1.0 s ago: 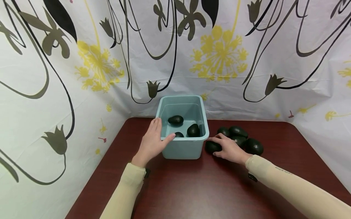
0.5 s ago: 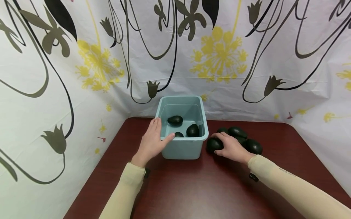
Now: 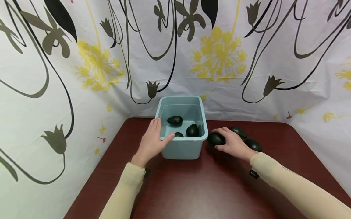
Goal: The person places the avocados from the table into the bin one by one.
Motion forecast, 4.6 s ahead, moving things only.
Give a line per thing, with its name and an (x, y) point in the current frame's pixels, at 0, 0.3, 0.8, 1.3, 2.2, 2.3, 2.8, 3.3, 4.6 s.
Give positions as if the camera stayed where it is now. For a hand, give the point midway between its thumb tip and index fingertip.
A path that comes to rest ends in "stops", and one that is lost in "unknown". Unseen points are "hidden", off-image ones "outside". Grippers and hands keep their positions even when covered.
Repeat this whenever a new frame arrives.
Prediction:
dark green avocado: (217, 139) (218, 137) (219, 132) (221, 124) (211, 113) (210, 113) (201, 115) (197, 119) hidden
right hand: (217, 139) (217, 136) (219, 131) (220, 123) (212, 113) (210, 112) (201, 115) (197, 118) (201, 120)

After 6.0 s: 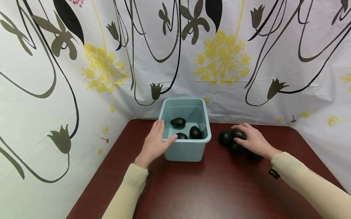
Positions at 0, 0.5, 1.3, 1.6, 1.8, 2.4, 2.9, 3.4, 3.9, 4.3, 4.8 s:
dark green avocado: (254, 154) (254, 154) (256, 149) (257, 149) (258, 149) (260, 148) (262, 143) (263, 138) (259, 134) (252, 129) (241, 124)
right hand: (235, 134) (246, 141) (256, 148) (260, 149) (260, 149) (261, 147) (263, 142) (263, 137) (259, 133) (253, 129) (244, 123)

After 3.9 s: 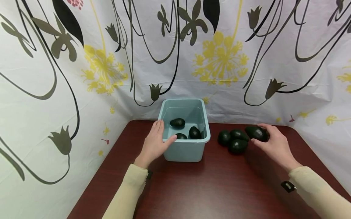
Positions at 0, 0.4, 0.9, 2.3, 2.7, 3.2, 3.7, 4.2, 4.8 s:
dark green avocado: (257, 133) (250, 129) (240, 123) (199, 121) (196, 122) hidden hidden hidden hidden
right hand: (258, 133) (252, 128) (243, 123) (202, 120) (197, 121) (195, 122) (198, 120) (209, 118) (219, 122)

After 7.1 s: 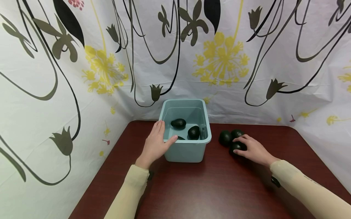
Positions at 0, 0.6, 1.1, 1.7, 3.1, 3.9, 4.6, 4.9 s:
dark green avocado: (238, 148) (238, 150) (237, 151) (239, 144) (234, 130) (226, 122) (209, 121) (205, 121)
right hand: (236, 147) (238, 149) (237, 149) (238, 144) (233, 129) (226, 121) (209, 120) (204, 121)

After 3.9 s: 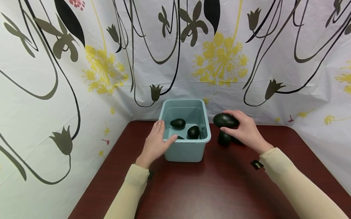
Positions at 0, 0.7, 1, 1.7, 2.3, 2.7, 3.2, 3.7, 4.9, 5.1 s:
dark green avocado: (226, 121) (209, 120) (205, 121) (197, 123) (192, 124) (190, 125) (188, 125) (185, 134) stops
right hand: (225, 121) (209, 120) (204, 120) (196, 123) (192, 124) (190, 125) (188, 126) (188, 126) (194, 122) (196, 121)

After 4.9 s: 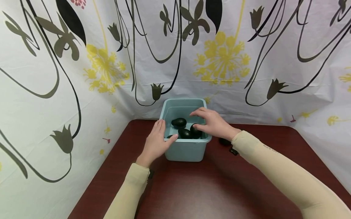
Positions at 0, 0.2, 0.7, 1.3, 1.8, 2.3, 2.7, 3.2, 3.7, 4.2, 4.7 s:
dark green avocado: (240, 136) (240, 136) (240, 136) (240, 136) (240, 136) (240, 136) (240, 136) (239, 135) (238, 135) (240, 133) (244, 130)
right hand: (195, 122) (197, 121) (210, 117) (225, 118) (234, 122) (241, 128) (241, 133) (240, 133) (239, 134) (242, 133) (245, 129)

